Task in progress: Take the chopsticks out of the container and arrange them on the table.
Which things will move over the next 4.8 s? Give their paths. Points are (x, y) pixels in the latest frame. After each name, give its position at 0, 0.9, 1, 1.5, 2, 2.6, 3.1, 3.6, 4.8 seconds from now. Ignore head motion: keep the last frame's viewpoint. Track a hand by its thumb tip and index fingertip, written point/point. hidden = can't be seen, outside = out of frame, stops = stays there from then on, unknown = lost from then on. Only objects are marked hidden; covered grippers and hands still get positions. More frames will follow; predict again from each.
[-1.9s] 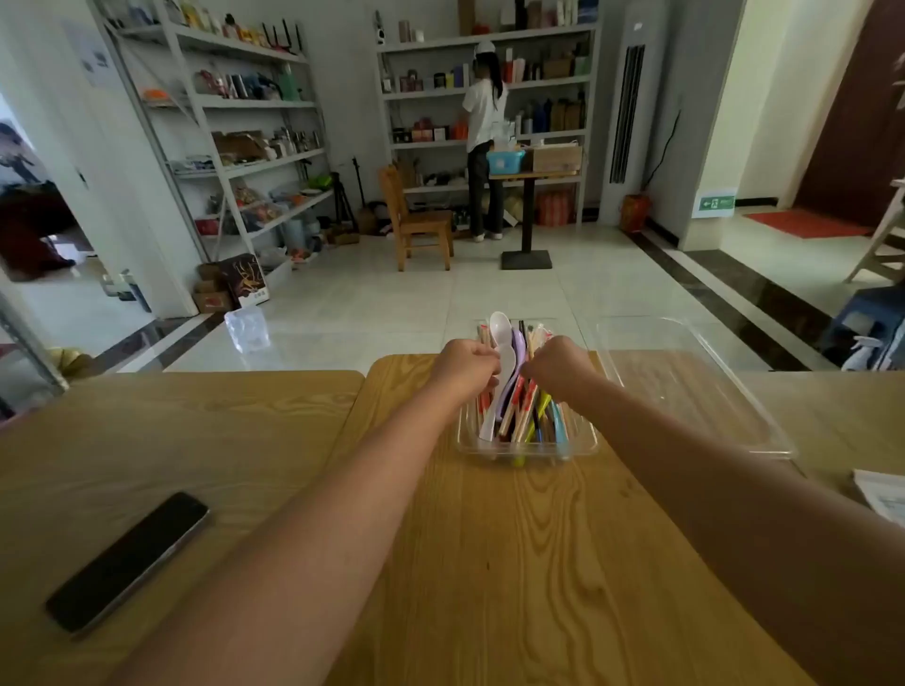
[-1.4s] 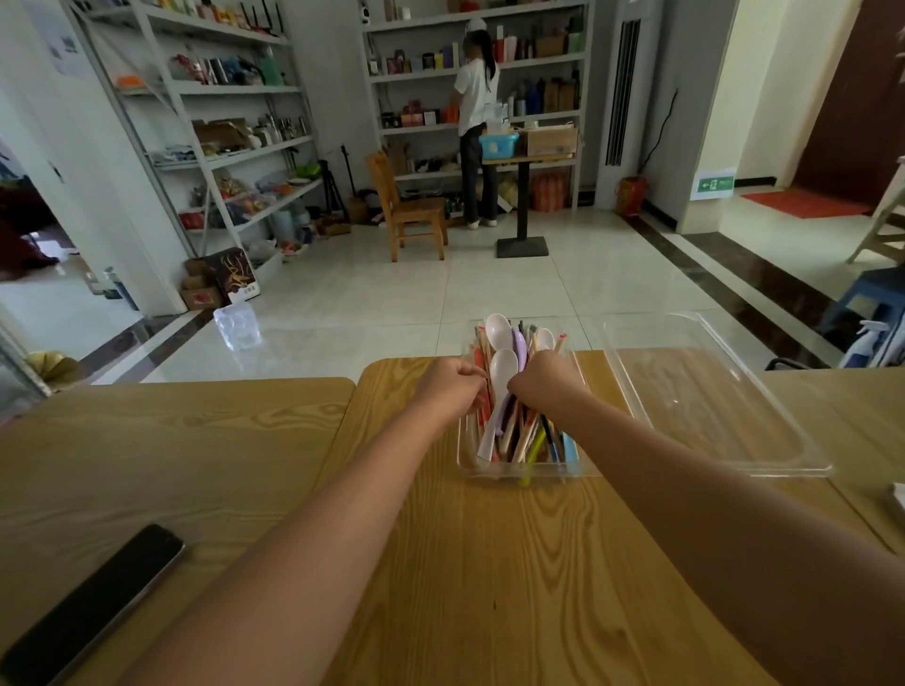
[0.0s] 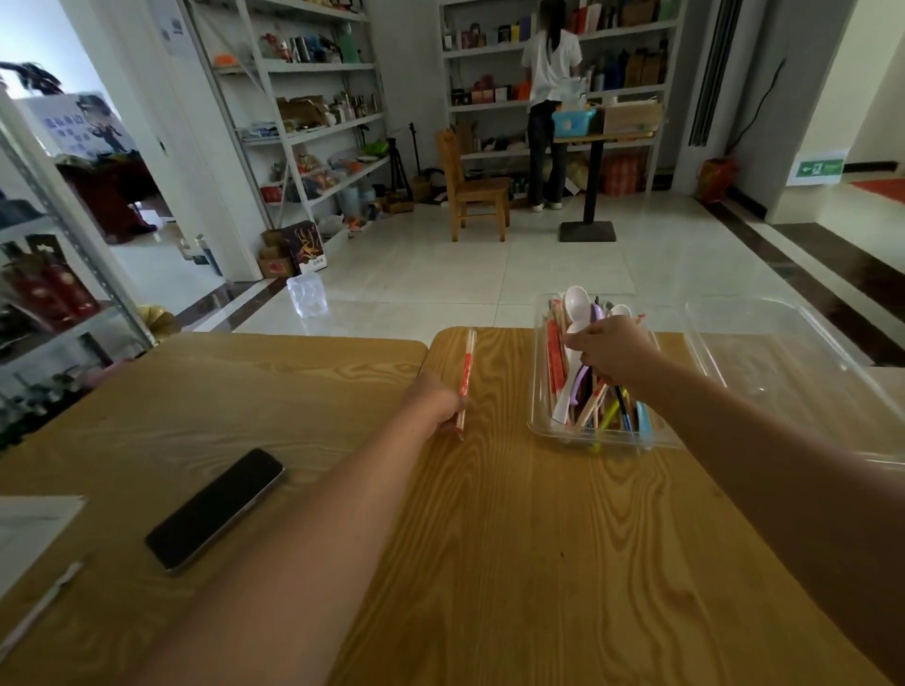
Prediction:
red-wrapped disposable chopsticks: (465, 379) (476, 366) (477, 365) (484, 357) stops
red-wrapped disposable chopsticks: (601, 392) (601, 392) (601, 392) (601, 392) (610, 360) (560, 316) (444, 379) (471, 392) (484, 374)
black chopstick with blue end: hidden hidden hidden hidden (610, 360) (610, 360) (610, 360) (610, 360) (591, 311)
left hand: (468, 403)/(456, 400) (528, 335)/(530, 342) (545, 335)/(546, 342) (568, 346)/(571, 351) (573, 355)/(571, 357) (551, 352)/(548, 355) (445, 397)/(435, 400) (469, 413)/(463, 412) (581, 366)/(578, 368)
right hand: (567, 340)/(576, 343) (639, 351)/(645, 368) (642, 361)/(646, 376) (641, 354)/(644, 365) (619, 355)/(620, 361) (597, 314)/(601, 341) (580, 335)/(584, 348) (613, 332)/(613, 351) (585, 334)/(587, 350)

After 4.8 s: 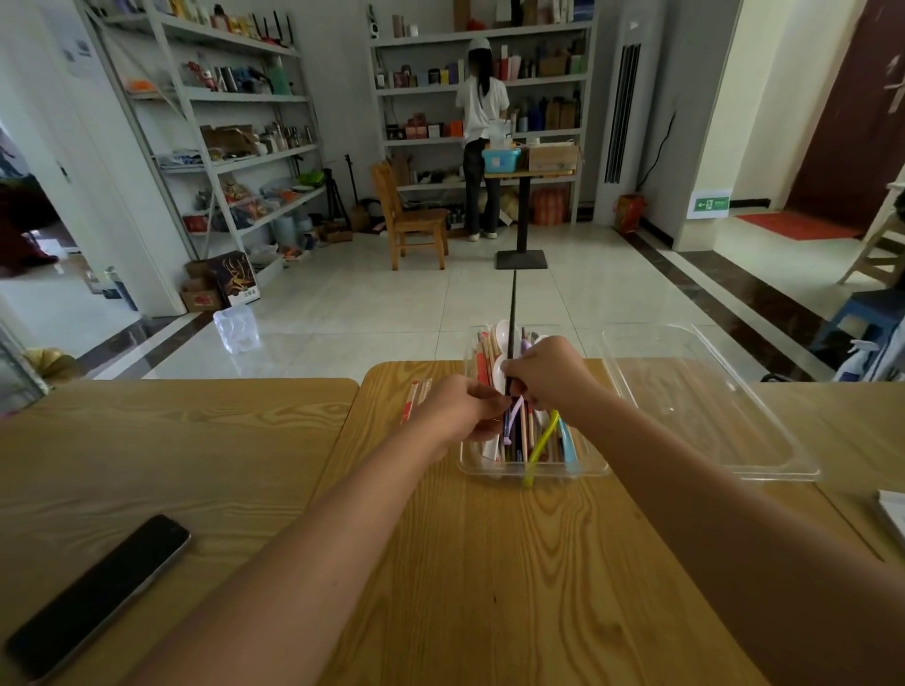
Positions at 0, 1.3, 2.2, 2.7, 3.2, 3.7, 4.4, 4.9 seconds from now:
black chopstick with blue end: (511, 347) (388, 432) (368, 452) stops
light wooden chopstick: hidden hidden (538, 393) (548, 329) (478, 342) (373, 428) (402, 437) hidden
left hand: (506, 400)/(504, 402) (390, 456)/(382, 457) (482, 381)/(485, 384) (503, 361)/(502, 357) (475, 373)/(476, 373) (376, 436)/(368, 443) (401, 412)/(394, 422) (449, 380)/(449, 387)
right hand: (509, 367)/(512, 383) (536, 368)/(533, 384) (547, 350)/(553, 363) (552, 269)/(548, 279) (509, 290)/(510, 303) (515, 337)/(517, 350) (508, 361)/(514, 370) (485, 406)/(489, 402)

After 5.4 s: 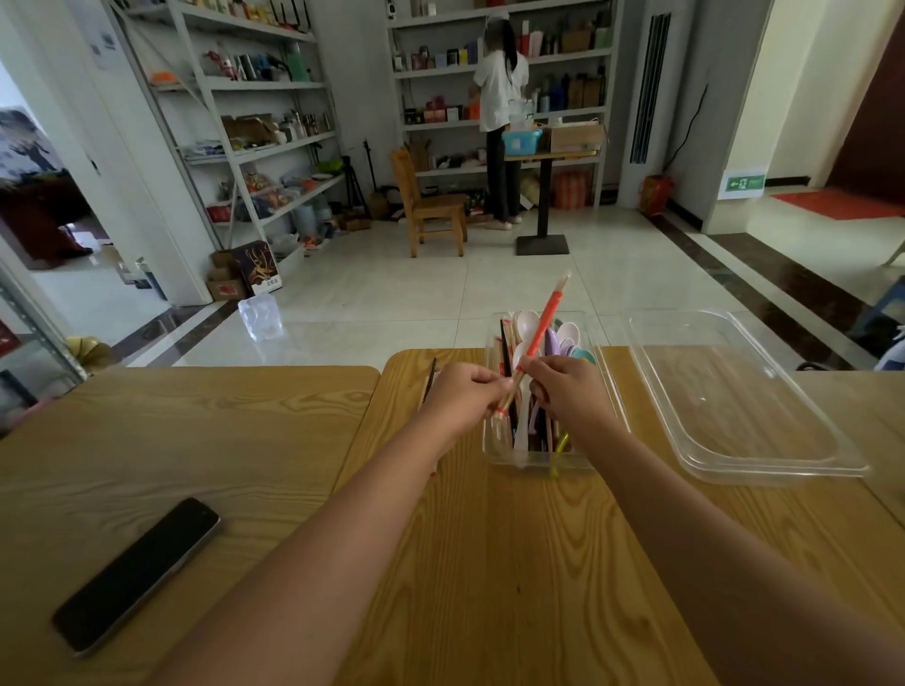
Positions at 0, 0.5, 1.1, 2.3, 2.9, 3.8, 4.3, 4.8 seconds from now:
red-wrapped disposable chopsticks: (533, 344) (439, 373) (404, 416) stops
red-wrapped disposable chopsticks: hidden (503, 390) (503, 390) (510, 383) (501, 353) (403, 409) stops
left hand: (510, 381)/(510, 384) (440, 406)/(435, 409) (401, 437)/(395, 436) (441, 394)/(447, 395) (495, 406)/(494, 411) (385, 434)/(384, 438) (406, 403)/(402, 393) (449, 394)/(450, 388)
right hand: (525, 358)/(519, 375) (527, 354)/(514, 377) (509, 371)/(521, 401) (520, 410)/(528, 414) (496, 382)/(506, 393) (520, 371)/(538, 384) (523, 388)/(529, 390) (520, 360)/(524, 375)

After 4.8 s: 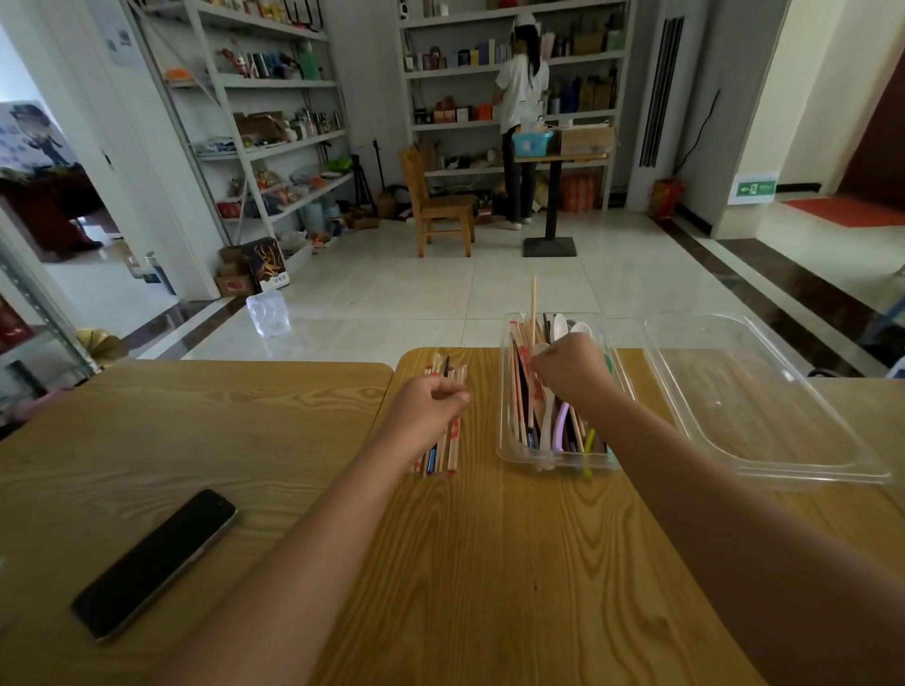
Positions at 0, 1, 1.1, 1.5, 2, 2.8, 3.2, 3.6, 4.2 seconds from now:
light wooden chopstick: (532, 347) (433, 415) (433, 414) (434, 412) hidden hidden hidden hidden hidden
red-wrapped disposable chopsticks: hidden hidden hidden (529, 372) (524, 365) (536, 311) (475, 357) (417, 418) (423, 406)
left hand: (466, 392)/(466, 386) (435, 438)/(423, 442) (436, 441)/(425, 442) (441, 421)/(425, 437) (464, 372)/(469, 392) (527, 380)/(524, 382) (470, 412)/(469, 413) (423, 448)/(415, 460) (504, 406)/(484, 394)
right hand: (537, 360)/(540, 374) (531, 357)/(535, 372) (535, 359)/(538, 373) (545, 366)/(547, 381) (534, 406)/(536, 387) (532, 353)/(530, 361) (546, 354)/(544, 367) (544, 373)/(542, 384) (558, 382)/(556, 407)

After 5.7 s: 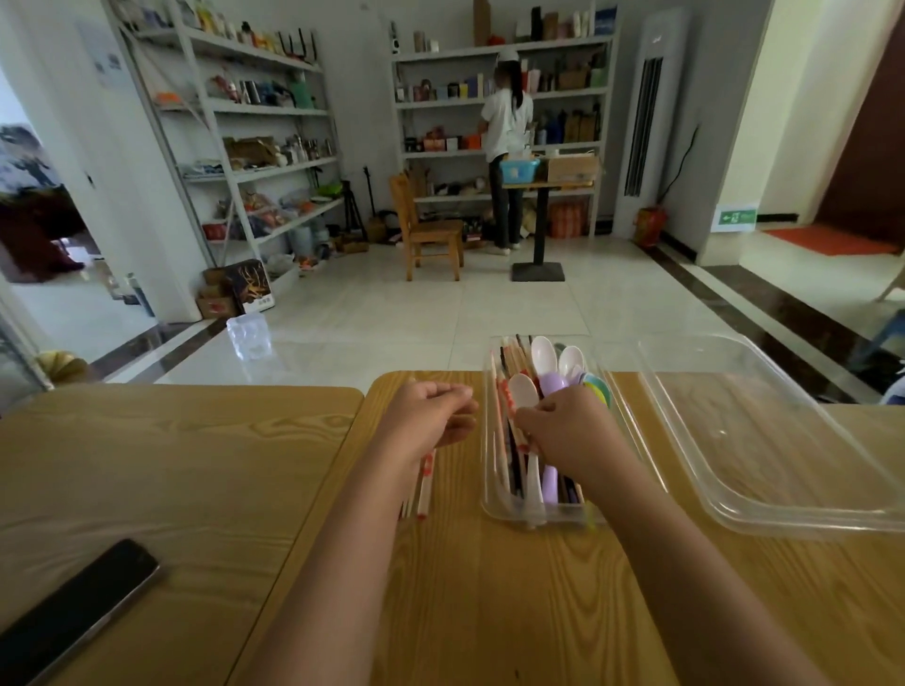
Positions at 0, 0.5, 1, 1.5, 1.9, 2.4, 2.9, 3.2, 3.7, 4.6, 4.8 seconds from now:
red-wrapped disposable chopsticks: (513, 421) (485, 406) (409, 446) hidden hidden hidden hidden hidden hidden hidden hidden
red-wrapped disposable chopsticks: hidden hidden hidden hidden hidden (513, 399) (490, 392) (418, 411) (417, 453) hidden hidden
left hand: (468, 392)/(472, 398) (486, 403)/(486, 403) (411, 444)/(406, 441) (421, 398)/(422, 396) (462, 389)/(468, 388) (486, 408)/(491, 411) (492, 412)/(493, 413) (422, 421)/(420, 427) (425, 417)/(423, 412) (487, 414)/(488, 405) (489, 412)/(490, 404)
right hand: (523, 415)/(534, 402) (498, 433)/(504, 456) (512, 419)/(514, 440) (517, 432)/(518, 442) (506, 457)/(519, 449) (523, 430)/(529, 439) (509, 425)/(509, 442) (522, 421)/(522, 431) (551, 409)/(551, 418) (560, 436)/(567, 415) (555, 445)/(555, 435)

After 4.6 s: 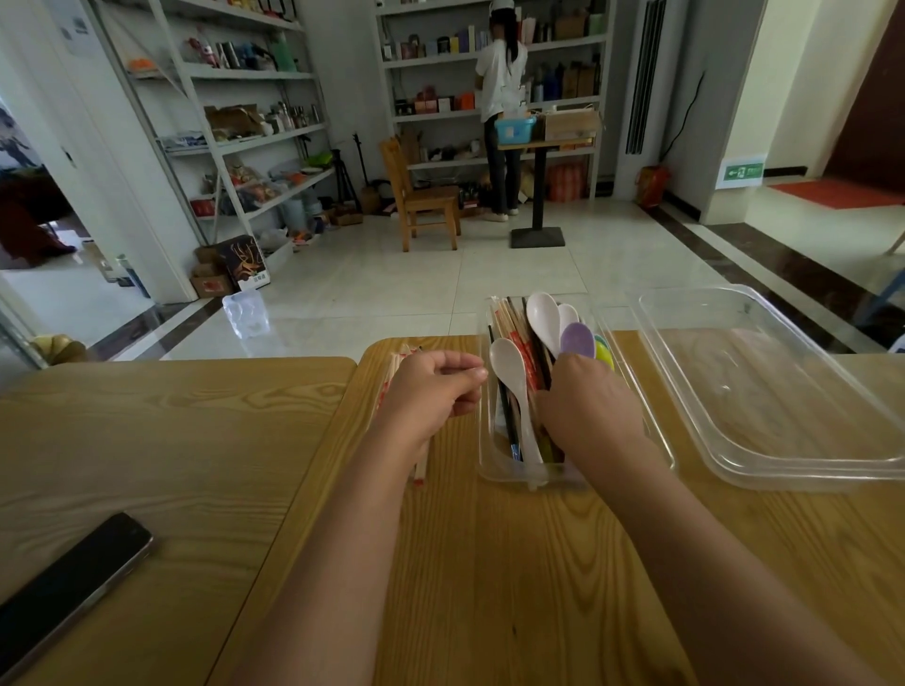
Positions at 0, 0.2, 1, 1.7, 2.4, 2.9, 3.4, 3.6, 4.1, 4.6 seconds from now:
dark brown chopstick: hidden hidden (500, 353) (403, 395) (418, 416) (405, 446) stops
red-wrapped disposable chopsticks: hidden hidden hidden hidden (533, 385) (531, 379) (467, 330) (453, 332) (393, 398) (396, 397)
left hand: (480, 374)/(481, 365) (481, 372)/(482, 365) (496, 361)/(501, 361) (416, 389)/(416, 400) (429, 403)/(411, 403) (464, 350)/(457, 360) (476, 330)/(486, 344) (459, 332)/(468, 343) (405, 403)/(396, 408) (404, 401)/(395, 406)
right hand: (556, 395)/(564, 374) (552, 404)/(551, 395) (499, 372)/(512, 387) (504, 369)/(522, 393) (537, 360)/(557, 362) (555, 394)/(552, 385) (499, 388)/(506, 405) (484, 388)/(507, 414) (502, 384)/(511, 397) (526, 378)/(530, 386)

